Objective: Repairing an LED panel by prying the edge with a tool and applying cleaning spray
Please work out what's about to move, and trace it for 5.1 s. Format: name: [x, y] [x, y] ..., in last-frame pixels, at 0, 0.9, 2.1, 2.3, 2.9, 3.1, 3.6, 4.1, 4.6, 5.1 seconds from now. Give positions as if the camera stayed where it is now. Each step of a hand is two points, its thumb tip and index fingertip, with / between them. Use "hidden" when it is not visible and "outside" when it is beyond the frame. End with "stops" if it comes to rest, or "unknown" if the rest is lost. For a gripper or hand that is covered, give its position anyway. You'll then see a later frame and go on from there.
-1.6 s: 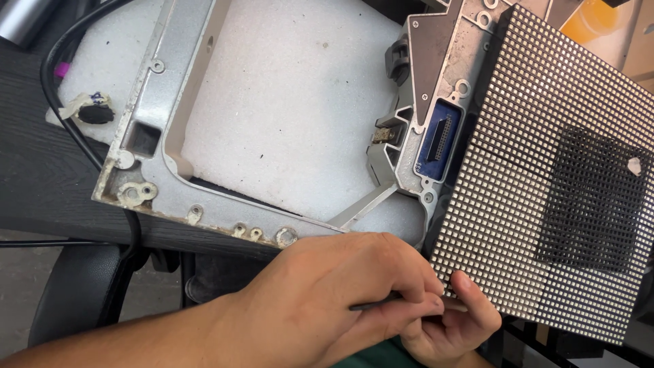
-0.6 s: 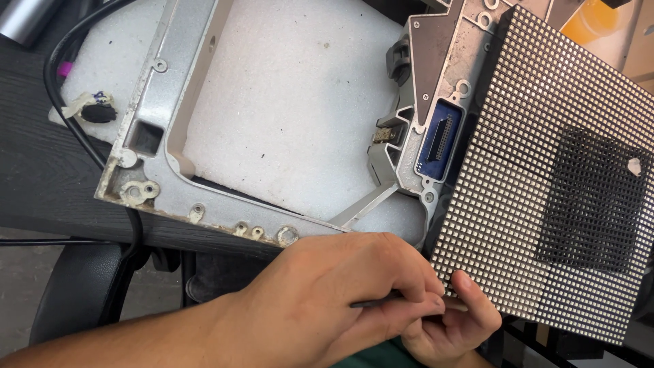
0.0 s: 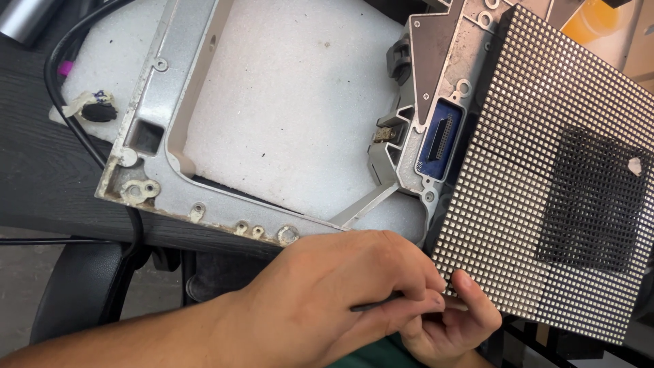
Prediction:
black tweezers: [378, 303] [379, 299] [378, 304] [379, 305] [378, 303] [378, 307] [377, 311] [377, 316] [379, 306] [380, 302]
left hand: [420, 311]/[430, 297] [425, 311]/[425, 296] [422, 312]/[426, 299] [423, 313]/[425, 299] [424, 314]/[430, 299] [424, 313]/[431, 298] [426, 314]/[432, 295] [426, 317]/[434, 300] [424, 311]/[435, 298] [434, 317]/[422, 303]

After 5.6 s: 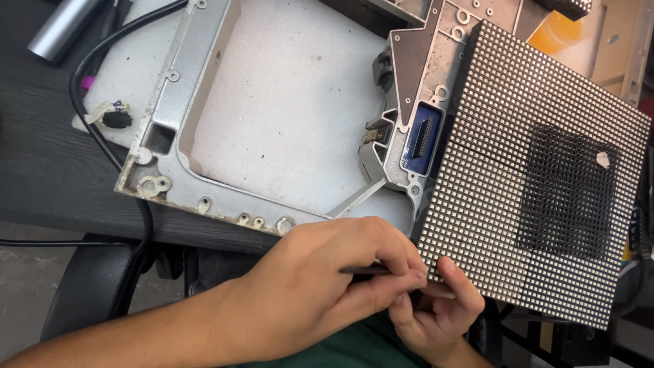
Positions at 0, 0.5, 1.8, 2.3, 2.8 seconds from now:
black tweezers: [370, 270] [367, 266] [369, 338] [334, 256] [417, 230]
left hand: [411, 284]/[414, 270] [409, 285]/[403, 268] [323, 335]/[336, 329] [321, 269]/[334, 271] [414, 245]/[457, 221]
right hand: [399, 293]/[448, 274] [399, 293]/[448, 274] outside outside outside

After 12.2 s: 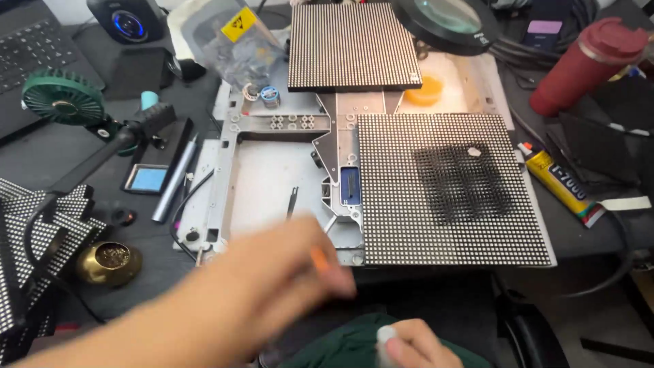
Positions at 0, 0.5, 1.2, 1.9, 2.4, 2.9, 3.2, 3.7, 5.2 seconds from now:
orange toothbrush: [321, 262] [334, 176] [342, 185] [355, 196] [347, 195] [348, 201] [345, 193] [340, 190] [344, 201]
small clear spray bottle: [387, 348] [400, 327] [376, 315] [394, 305] [399, 301] stops
left hand: [336, 282]/[332, 283] [355, 111]/[346, 136] [375, 130]/[355, 124] [370, 154]/[356, 146] [360, 152]/[348, 145] [361, 160]/[349, 153] [355, 147]/[343, 142] [362, 141]/[343, 138] [355, 154]/[341, 150]
right hand: [391, 342]/[387, 344] [374, 335]/[395, 280] [361, 314]/[362, 279] [379, 300]/[384, 269] [382, 295]/[388, 261] stops

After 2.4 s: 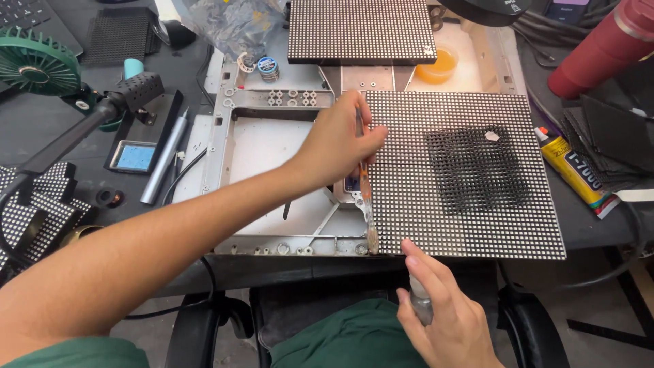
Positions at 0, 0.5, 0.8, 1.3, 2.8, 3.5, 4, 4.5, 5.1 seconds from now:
orange toothbrush: [365, 181] [365, 187] [361, 178] [358, 176] [361, 188] [353, 168] [347, 171] [354, 177] [360, 188]
small clear spray bottle: [421, 300] [422, 297] [421, 297] [422, 299] [421, 299] [421, 299] [405, 318] [414, 305] [427, 281]
left hand: [382, 133]/[368, 125] [381, 143]/[369, 134] [375, 128]/[362, 122] [385, 122]/[363, 117] [375, 135]/[361, 131] [363, 103]/[348, 107] [358, 113]/[342, 115] [373, 123]/[353, 125] [380, 137]/[357, 135]
right hand: [401, 290]/[412, 257] [400, 289]/[412, 256] [401, 289]/[410, 256] [402, 289]/[411, 259] [399, 290]/[412, 258] [398, 291]/[414, 262] [383, 310]/[392, 272] [391, 295]/[409, 264] [410, 271]/[420, 240]

